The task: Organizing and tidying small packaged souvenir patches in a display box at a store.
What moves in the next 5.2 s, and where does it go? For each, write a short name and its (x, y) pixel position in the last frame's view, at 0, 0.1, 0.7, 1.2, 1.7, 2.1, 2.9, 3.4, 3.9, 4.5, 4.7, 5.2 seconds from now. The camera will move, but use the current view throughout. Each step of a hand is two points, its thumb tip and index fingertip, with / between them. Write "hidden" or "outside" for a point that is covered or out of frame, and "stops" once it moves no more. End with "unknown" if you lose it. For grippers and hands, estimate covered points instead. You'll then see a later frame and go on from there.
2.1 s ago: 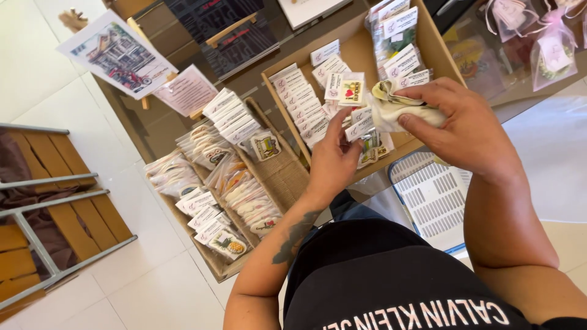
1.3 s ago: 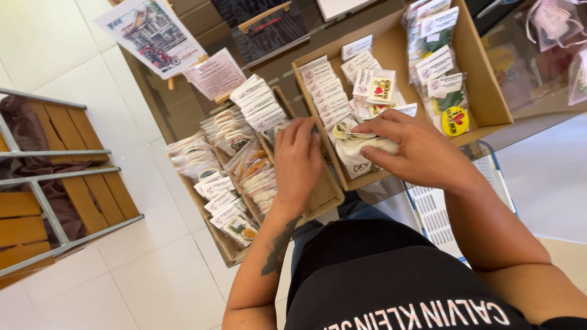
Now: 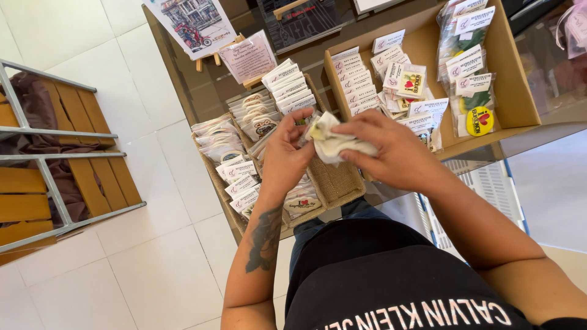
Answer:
cream wiping cloth: (334, 140) (336, 139) (405, 100) (452, 92) (424, 105) (370, 131) (352, 133) (348, 115) (333, 134) (458, 86) (470, 83) (437, 96)
packaged green vehicle souvenir: (310, 128) (312, 129) (360, 137) (429, 131) (432, 138) hidden hidden hidden hidden hidden hidden hidden
packaged green vehicle souvenir: hidden hidden (307, 110) (307, 110) (307, 110) (307, 110) (310, 118) (311, 117) (325, 112) (421, 122) (435, 127) (433, 136)
left hand: (321, 138)/(312, 109) (321, 141)/(311, 110) (353, 144)/(347, 109) (416, 144)/(424, 123) (400, 134)/(406, 115) (315, 117)/(316, 102) (308, 122)/(306, 113) (314, 120)/(293, 90) (339, 129)/(318, 93) (413, 134)/(411, 101) (425, 138)/(428, 104) (404, 133)/(405, 104)
right hand: (346, 154)/(332, 131) (349, 149)/(337, 130) (412, 116)/(411, 90) (457, 107)/(462, 79) (432, 122)/(428, 97) (379, 143)/(374, 122) (361, 144)/(357, 124) (356, 128)/(350, 103) (346, 150)/(331, 125) (463, 104)/(467, 76) (476, 101)/(479, 74) (446, 111)/(443, 83)

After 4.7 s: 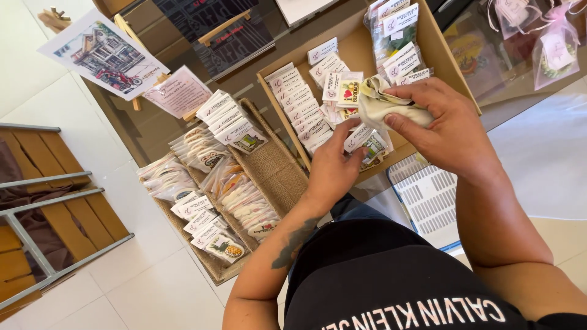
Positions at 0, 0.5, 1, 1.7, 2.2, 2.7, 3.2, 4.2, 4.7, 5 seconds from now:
cream wiping cloth: (383, 104) (351, 123) (285, 156) (284, 154) (287, 129) (351, 104) (392, 91) (295, 155) (285, 156) (285, 155)
packaged green vehicle souvenir: (245, 137) (245, 137) (245, 137) (260, 147) (257, 161) (288, 152) (375, 143) (369, 153) stops
left hand: (362, 155)/(358, 122) (342, 152)/(336, 125) (241, 146)/(235, 131) (259, 153)/(260, 146) (255, 161)/(236, 141) (287, 157)/(274, 132) (370, 151)/(365, 125) (271, 145)/(257, 125) (242, 143)/(238, 131) (249, 143)/(246, 138)
right hand: (392, 120)/(390, 93) (362, 137)/(354, 110) (294, 164)/(287, 144) (294, 161)/(288, 142) (299, 142)/(290, 121) (355, 118)/(356, 87) (396, 104)/(401, 74) (304, 166)/(299, 143) (291, 166)/(286, 145) (290, 165)/(286, 144)

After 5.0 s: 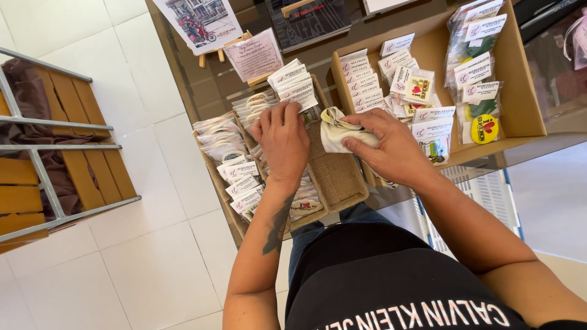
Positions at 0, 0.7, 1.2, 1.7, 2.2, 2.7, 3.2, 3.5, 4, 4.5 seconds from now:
cream wiping cloth: (341, 131) (339, 125) (314, 133) (332, 122) (341, 173) (440, 103) (441, 100) (409, 113) (364, 133) (347, 137)
packaged green vehicle souvenir: (306, 107) (312, 123) (323, 157) (323, 150) (308, 130) (365, 99) (376, 96) (361, 102) (350, 99) (350, 99)
left hand: (301, 116)/(301, 108) (311, 125)/(303, 111) (319, 146)/(312, 131) (315, 145)/(308, 133) (299, 132)/(290, 121) (352, 107)/(346, 91) (363, 109)/(354, 89) (350, 115)/(342, 102) (302, 113)/(290, 95) (294, 116)/(291, 110)
right hand: (346, 142)/(344, 121) (346, 136)/(340, 113) (326, 150)/(316, 128) (341, 139)/(332, 120) (355, 182)/(342, 166) (447, 123)/(450, 91) (448, 118)/(449, 91) (418, 128)/(417, 104) (376, 144)/(367, 123) (353, 148)/(349, 126)

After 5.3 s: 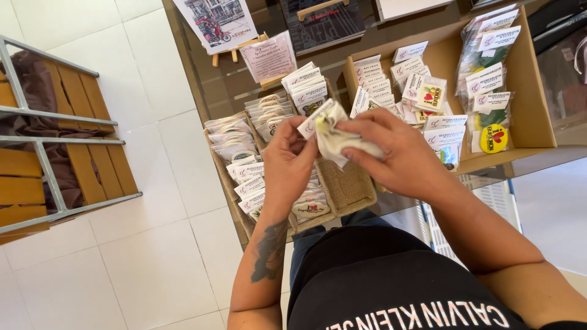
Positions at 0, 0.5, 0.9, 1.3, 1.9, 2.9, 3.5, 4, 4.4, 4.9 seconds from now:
cream wiping cloth: (338, 136) (377, 131) (444, 101) (426, 115) (375, 139) (371, 136) (361, 152) (410, 115) (426, 116) (398, 129)
packaged green vehicle souvenir: (321, 126) (344, 122) (380, 112) (388, 111) (374, 111) (374, 111) (374, 111) (374, 111) hidden hidden
packaged green vehicle souvenir: (312, 101) (312, 101) (312, 101) (312, 101) (312, 101) (318, 108) (312, 122) (338, 119) (384, 112) (373, 103)
left hand: (319, 132)/(313, 120) (337, 127)/(327, 116) (371, 125)/(360, 103) (375, 127)/(365, 104) (308, 114)/(302, 94) (311, 118)/(314, 108) (307, 130)/(292, 108) (330, 130)/(318, 103) (376, 128)/(366, 101) (340, 124)/(335, 104)
right hand: (349, 154)/(338, 130) (388, 145)/(379, 124) (449, 118)/(457, 89) (432, 132)/(432, 105) (381, 148)/(378, 127) (378, 146)/(373, 124) (372, 166)/(362, 144) (418, 133)/(415, 110) (431, 131)/(435, 106) (405, 141)/(405, 119)

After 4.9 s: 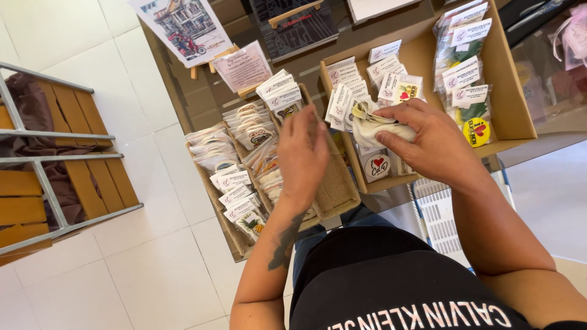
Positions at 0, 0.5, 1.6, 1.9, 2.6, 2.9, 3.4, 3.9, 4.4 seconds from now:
cream wiping cloth: (374, 126) (357, 131) (326, 126) (321, 148) (402, 99) (392, 107) (353, 133) (347, 132) (346, 133)
packaged green vehicle souvenir: (287, 105) (286, 109) (290, 126) (298, 119) (353, 105) (354, 104) (346, 101) stops
left hand: (319, 125)/(313, 106) (281, 114)/(280, 105) (300, 134)/(280, 107) (301, 128)/(281, 102) (352, 122)/(336, 97) (350, 125)/(337, 98) (299, 112)/(288, 93) (288, 113)/(283, 101) (289, 116)/(287, 106)
right hand: (381, 138)/(380, 116) (364, 144)/(362, 123) (336, 136)/(326, 114) (334, 160)/(317, 141) (405, 114)/(412, 88) (397, 123)/(399, 99) (361, 144)/(355, 122) (355, 144)/(349, 123) (353, 144)/(347, 122)

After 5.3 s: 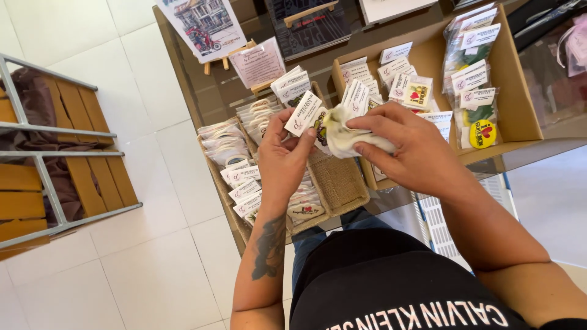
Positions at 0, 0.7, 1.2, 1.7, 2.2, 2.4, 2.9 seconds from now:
cream wiping cloth: (347, 133) (408, 117) (392, 129) (372, 135) (369, 129) (356, 121) (382, 166)
packaged green vehicle souvenir: (313, 121) (384, 104) (377, 98) stops
packaged green vehicle souvenir: (294, 93) (294, 93) (294, 93) (305, 102) (306, 108) (316, 127) (319, 121)
left hand: (311, 131)/(297, 110) (376, 126)/(364, 100) (332, 115)/(327, 95) (293, 109)/(295, 104) (306, 117)/(294, 93) (314, 130)/(292, 99) (312, 130)/(291, 97)
right hand: (358, 146)/(349, 123) (417, 128)/(416, 106) (397, 139)/(393, 119) (377, 145)/(372, 124) (378, 138)/(375, 116) (363, 136)/(359, 111) (394, 171)/(380, 159)

